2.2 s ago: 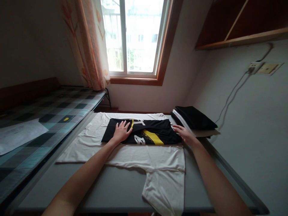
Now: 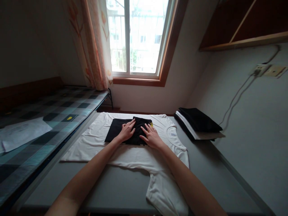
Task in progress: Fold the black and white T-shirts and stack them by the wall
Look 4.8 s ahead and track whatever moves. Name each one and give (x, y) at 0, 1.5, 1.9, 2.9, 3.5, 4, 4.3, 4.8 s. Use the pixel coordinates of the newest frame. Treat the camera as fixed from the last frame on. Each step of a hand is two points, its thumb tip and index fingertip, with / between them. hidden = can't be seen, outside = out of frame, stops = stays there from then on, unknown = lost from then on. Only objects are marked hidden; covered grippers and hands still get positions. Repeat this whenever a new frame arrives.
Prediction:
black T-shirt with yellow and white print: (134, 132) (134, 133) (134, 133) (139, 132) (133, 132) (132, 131) (135, 129) (149, 134)
left hand: (135, 128)/(137, 122) (136, 132)/(136, 126) (137, 132)/(138, 127) (118, 123)/(113, 122) (113, 122)/(109, 124) (120, 124)/(117, 125) (121, 119)/(118, 118) (132, 126)/(130, 126)
right hand: (140, 136)/(141, 127) (152, 129)/(154, 132) (152, 129)/(153, 128) (159, 129)/(159, 131) (152, 130)/(151, 131) (150, 126)/(151, 129) (152, 124)/(153, 123) (167, 129)/(167, 130)

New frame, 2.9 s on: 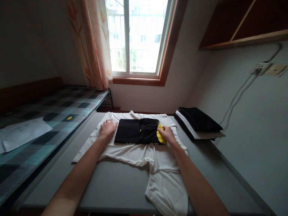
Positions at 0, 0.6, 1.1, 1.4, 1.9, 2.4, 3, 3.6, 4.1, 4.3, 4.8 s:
black T-shirt with yellow and white print: (139, 131) (132, 131) (132, 131) (134, 129) (148, 134) (142, 130) (134, 131) stops
white T-shirt: (135, 151) (130, 151) stops
left hand: (117, 122)/(113, 122) (112, 122)/(108, 124) (119, 124)/(117, 124) (120, 119)/(118, 118) (132, 126)/(129, 126) (129, 115)/(131, 121) (131, 125)/(127, 118) (135, 129)/(136, 123) (128, 125)/(128, 125) (129, 125)/(128, 124) (130, 123)/(130, 124)
right hand: (158, 129)/(159, 131) (151, 130)/(150, 131) (150, 126)/(150, 128) (152, 124)/(152, 123) (167, 129)/(167, 129) (151, 116)/(151, 114) (138, 140)/(137, 131) (138, 145)/(137, 132) (146, 132)/(148, 136) (144, 133)/(148, 139) (145, 133)/(148, 138)

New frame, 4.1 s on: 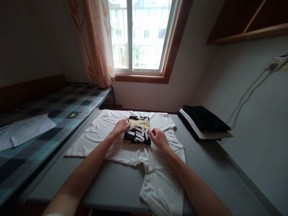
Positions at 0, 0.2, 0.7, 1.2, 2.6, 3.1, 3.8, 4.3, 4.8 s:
black T-shirt with yellow and white print: (138, 130) (138, 130) (138, 130) (139, 127) (172, 126) (185, 121) (202, 115) stops
white T-shirt: (131, 149) (131, 149) (131, 149) (131, 149) (131, 149) (131, 149) (131, 149) (131, 149) (134, 136)
left hand: (131, 123)/(130, 123) (131, 123)/(130, 122) (133, 121)/(132, 122) (133, 115)/(132, 115) (143, 131)/(143, 131) (144, 132)/(144, 129) (144, 132)/(143, 130) (135, 134)/(134, 128) (107, 130)/(101, 125)
right hand: (149, 130)/(151, 134) (147, 132)/(150, 137) (148, 132)/(151, 137) (149, 128)/(149, 138) (179, 121)/(176, 113) unknown

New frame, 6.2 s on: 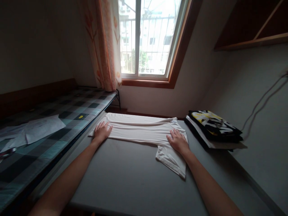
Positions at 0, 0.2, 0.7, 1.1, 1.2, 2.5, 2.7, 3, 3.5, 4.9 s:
left hand: (112, 127)/(109, 123) (115, 130)/(113, 125) (116, 132)/(113, 125) (117, 130)/(114, 125) (116, 130)/(114, 125) (115, 130)/(116, 128) (127, 137)/(129, 133) (133, 141)/(134, 132) (135, 137)/(136, 131) (155, 153)/(163, 156)
right hand: (168, 136)/(170, 131) (168, 139)/(170, 133) (168, 140)/(170, 134) (169, 138)/(170, 132) (169, 139)/(170, 133) (174, 146)/(176, 146) (177, 141)/(176, 142) (175, 141)/(173, 139) (177, 142)/(175, 139) (173, 160)/(175, 159)

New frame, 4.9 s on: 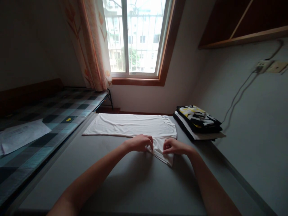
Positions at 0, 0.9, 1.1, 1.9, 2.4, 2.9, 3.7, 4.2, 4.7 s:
left hand: (146, 149)/(153, 151) (153, 137)/(152, 139) (153, 135)/(151, 138) (146, 133)/(146, 131) (148, 135)/(149, 134) (148, 136)/(149, 131) (148, 136)/(149, 138) (148, 136)/(148, 138) (149, 139)/(151, 139)
right hand: (163, 154)/(165, 153) (169, 155)/(169, 151) (170, 142)/(172, 143) (161, 136)/(160, 131) (158, 128)/(156, 129) (160, 128)/(159, 122) (170, 130)/(171, 132) (172, 130)/(171, 130) (156, 134)/(156, 137)

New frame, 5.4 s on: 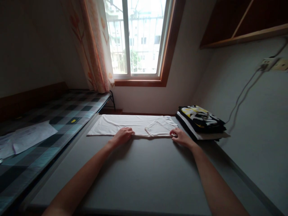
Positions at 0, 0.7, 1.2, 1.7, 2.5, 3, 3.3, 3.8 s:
white T-shirt: (135, 126) (134, 125) (131, 125) (133, 132) (133, 129) stops
left hand: (130, 134)/(133, 135) (90, 128)/(91, 126) unknown
right hand: (174, 138)/(170, 136) (176, 129)/(175, 129) (183, 130)/(183, 130) (183, 137)/(180, 138) (176, 131)/(175, 132) (177, 131)/(176, 130) (169, 131)/(167, 132) (161, 134)/(161, 130)

